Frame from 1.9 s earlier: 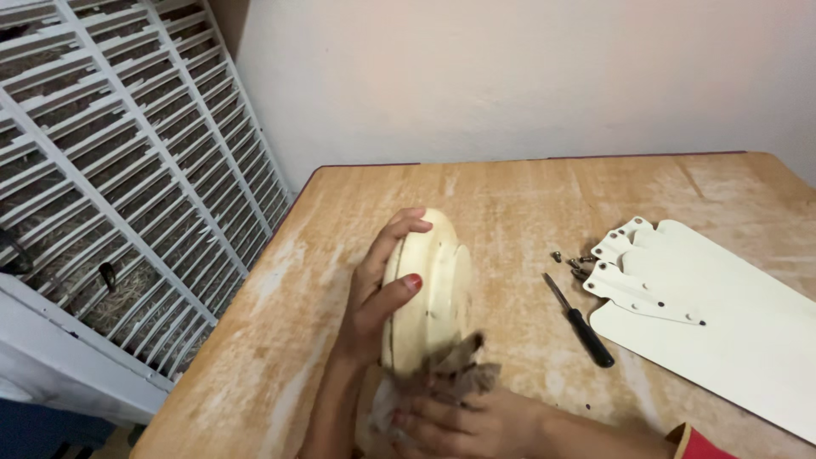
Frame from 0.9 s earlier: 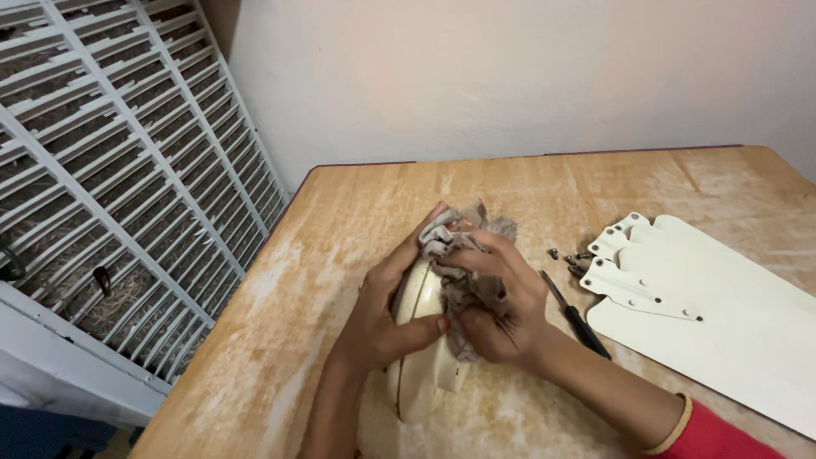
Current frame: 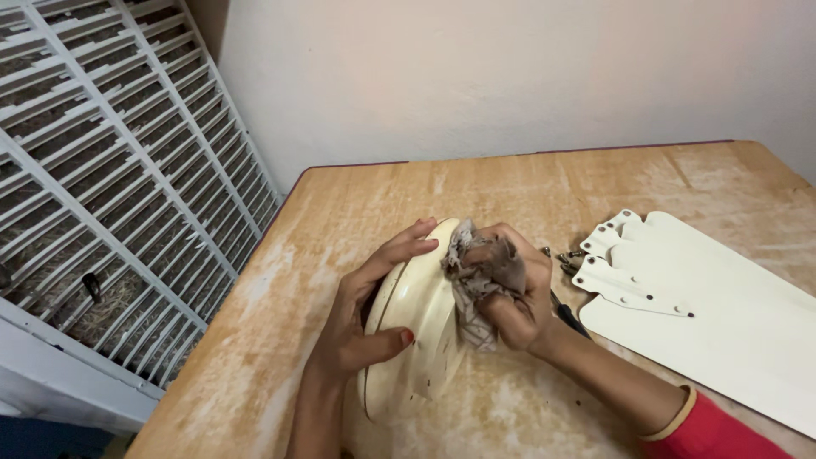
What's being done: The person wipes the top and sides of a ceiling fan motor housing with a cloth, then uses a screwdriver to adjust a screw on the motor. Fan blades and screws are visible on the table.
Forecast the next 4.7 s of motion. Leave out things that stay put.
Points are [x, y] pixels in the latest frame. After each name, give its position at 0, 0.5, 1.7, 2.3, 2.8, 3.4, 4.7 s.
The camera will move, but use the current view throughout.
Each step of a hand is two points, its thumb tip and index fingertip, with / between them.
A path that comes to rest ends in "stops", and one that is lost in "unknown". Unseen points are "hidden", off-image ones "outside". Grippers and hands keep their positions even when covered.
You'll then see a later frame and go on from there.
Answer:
cream ceiling fan motor housing: [416, 319] [420, 318] [414, 317] [402, 317] stops
grey-brown cleaning cloth: [479, 278] [489, 326] [460, 312] [455, 355] [473, 272] [460, 307] [462, 264]
left hand: [402, 344]/[435, 247] [399, 348]/[429, 256] [415, 346]/[440, 244] [381, 318]/[399, 233] [391, 326]/[411, 236] [386, 318]/[403, 235] [379, 316]/[400, 231]
right hand: [488, 293]/[471, 266] [489, 314]/[471, 311] [440, 333]/[456, 299] [448, 407]/[429, 403] [459, 276]/[453, 249] [433, 328]/[470, 261] [439, 278]/[447, 223]

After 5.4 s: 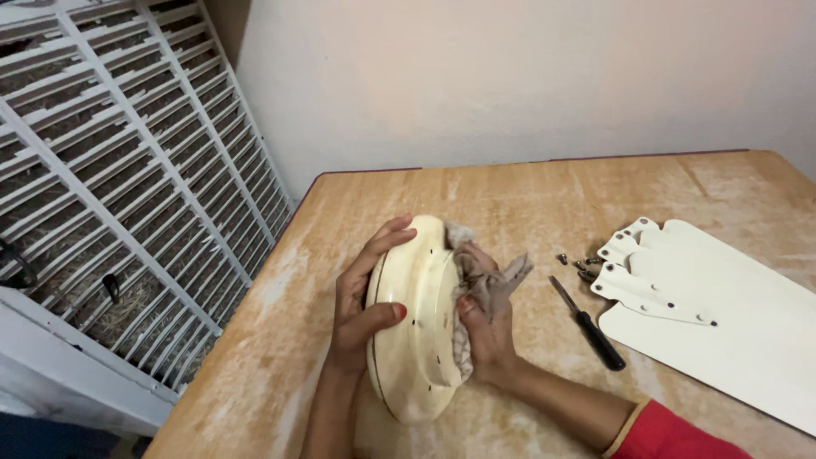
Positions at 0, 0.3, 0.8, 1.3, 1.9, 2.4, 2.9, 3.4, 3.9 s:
cream ceiling fan motor housing: [416, 317] [407, 311] [415, 321] [415, 319] [427, 320] [422, 320] [428, 323] [418, 337] [429, 329]
grey-brown cleaning cloth: [479, 283] [445, 349] [465, 298] [459, 326] [492, 296] [472, 363] [496, 308] [433, 300] [470, 261]
left hand: [393, 320]/[413, 236] [385, 317]/[408, 230] [402, 328]/[416, 227] [406, 330]/[427, 242] [405, 326]/[422, 238] [407, 323]/[420, 237] [417, 330]/[425, 230] [407, 300]/[422, 230] [425, 325]/[408, 216]
right hand: [458, 302]/[464, 251] [433, 372]/[441, 305] [452, 309]/[452, 269] [442, 343]/[442, 323] [480, 292]/[459, 280] [451, 376]/[466, 316] [481, 314]/[491, 274] [413, 339]/[415, 294] [456, 274]/[445, 240]

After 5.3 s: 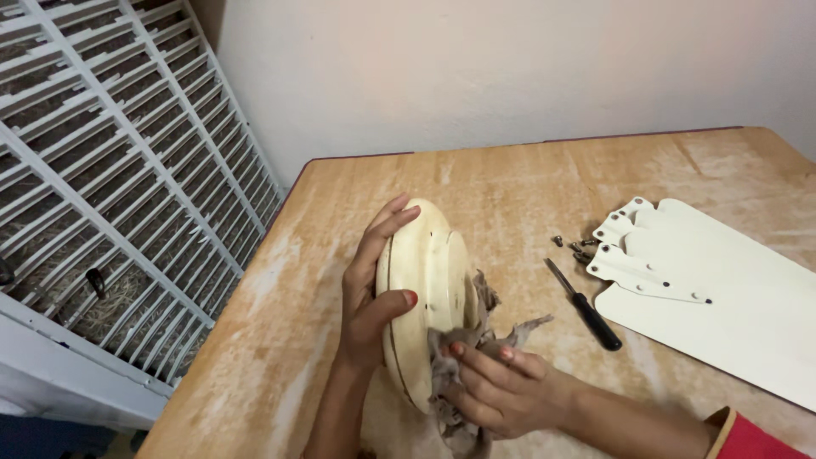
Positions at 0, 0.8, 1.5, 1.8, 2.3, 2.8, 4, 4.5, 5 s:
cream ceiling fan motor housing: [423, 303] [439, 306] [434, 305] [430, 303] [423, 311] [431, 302] [441, 302] [431, 291] [432, 285]
grey-brown cleaning cloth: [462, 370] [496, 295] [485, 286] [477, 351] [460, 250] [486, 271] [487, 275] [475, 353] [450, 353]
left hand: [405, 305]/[415, 211] [429, 328]/[440, 227] [429, 329]/[441, 226] [410, 322]/[424, 217] [423, 304]/[399, 201] [413, 300]/[413, 210] [424, 303]/[422, 223] [414, 297]/[419, 220] [374, 271]/[421, 209]
right hand: [474, 399]/[445, 377] [492, 265]/[462, 272] [474, 304]/[488, 258] [456, 363]/[481, 291] [446, 264]/[427, 221] [480, 267]/[456, 269] [481, 260]/[456, 267] [448, 353]/[460, 295] [416, 399]/[414, 355]

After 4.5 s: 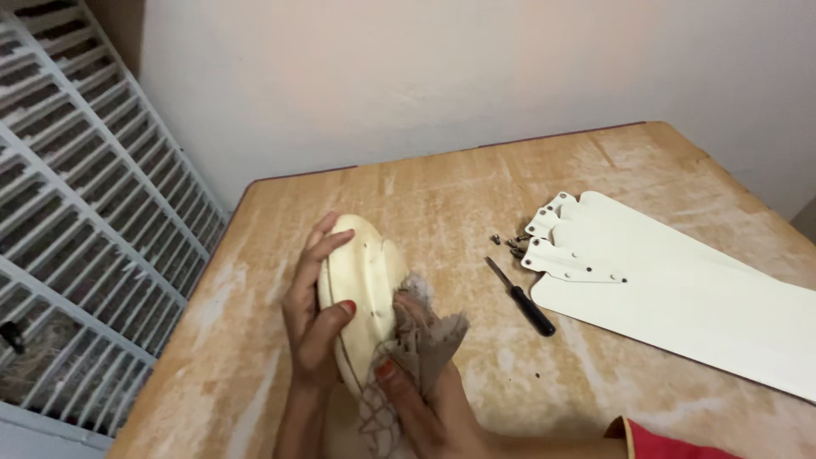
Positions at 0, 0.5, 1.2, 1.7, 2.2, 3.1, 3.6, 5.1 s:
cream ceiling fan motor housing: [365, 303] [361, 297] [370, 316] [372, 319] [364, 302] [364, 313] [383, 316] [356, 338]
grey-brown cleaning cloth: [413, 357] [388, 361] [406, 252] [405, 245] [397, 347] [424, 327] [428, 271] [474, 267]
left hand: [347, 311]/[348, 236] [297, 292]/[348, 226] [366, 310]/[356, 228] [359, 318]/[352, 234] [342, 313]/[343, 232] [354, 313]/[350, 239] [387, 319]/[370, 233] [369, 286]/[363, 258]
right hand: [387, 361]/[396, 303] [360, 410]/[352, 368] [394, 264]/[384, 251] [398, 247]/[388, 243] [375, 396]/[365, 338] [414, 310]/[390, 328] [422, 249]/[411, 293] [451, 282]/[459, 276]

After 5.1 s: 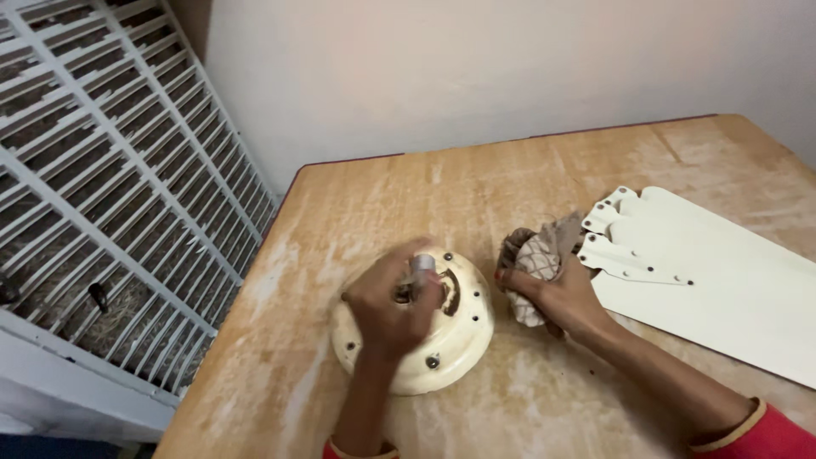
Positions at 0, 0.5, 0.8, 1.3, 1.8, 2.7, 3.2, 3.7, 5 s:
cream ceiling fan motor housing: [416, 324] [406, 328] [426, 313] [425, 315] [430, 317] [430, 315] [424, 317] [422, 317] [483, 329]
grey-brown cleaning cloth: [535, 261] [451, 290] [457, 354] [479, 338] [520, 229] [479, 206] stops
black-handled screwdriver: [578, 296] [578, 296] [578, 296] [578, 296] [578, 296] [574, 297] [487, 247] [461, 288] [527, 347]
left hand: [429, 273]/[425, 245] [409, 267]/[406, 262] [415, 269]/[410, 270] [413, 268]/[405, 264] [399, 246]/[386, 252] [415, 260]/[410, 241] [415, 269]/[413, 246] [363, 225]/[382, 245] [442, 254]/[445, 250]
right hand: [507, 275]/[515, 270] [431, 323]/[447, 278] [434, 397]/[412, 368] [448, 400]/[451, 369] [518, 207]/[526, 205] [560, 288]/[576, 275] [498, 260]/[503, 261] [464, 312]/[478, 269] [546, 374]/[564, 356]

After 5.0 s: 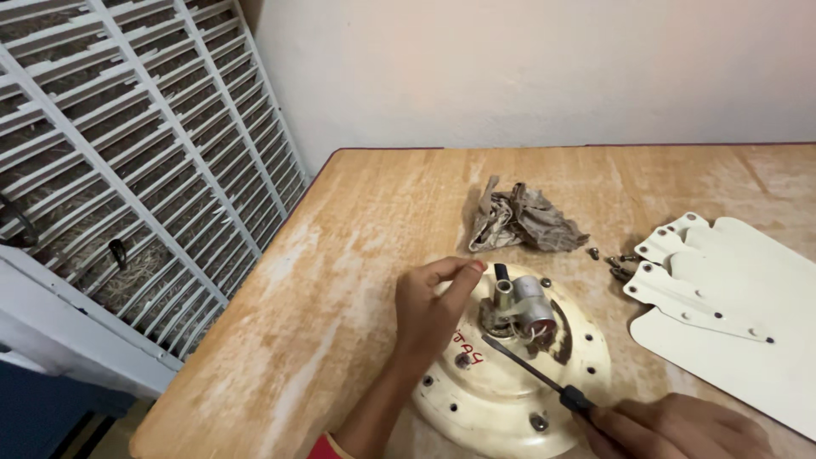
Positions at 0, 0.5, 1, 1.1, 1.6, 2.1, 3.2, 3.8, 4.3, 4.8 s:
black-handled screwdriver: [567, 394] [582, 384] [589, 379] [589, 377] [601, 373] [595, 363] [592, 377] [590, 378] [590, 381] [584, 384]
left hand: [477, 268]/[481, 264] [495, 307]/[496, 282] [497, 316]/[497, 282] [501, 319]/[501, 281] [506, 332]/[507, 278] [502, 334]/[505, 278] stops
right hand: [580, 423]/[606, 407] [596, 405]/[635, 418] [610, 395]/[636, 394] [606, 395]/[634, 395] [605, 406]/[625, 383] [625, 408]/[617, 370] [617, 418]/[614, 393] [608, 416]/[609, 392] [602, 410]/[610, 391] [609, 431]/[597, 393]

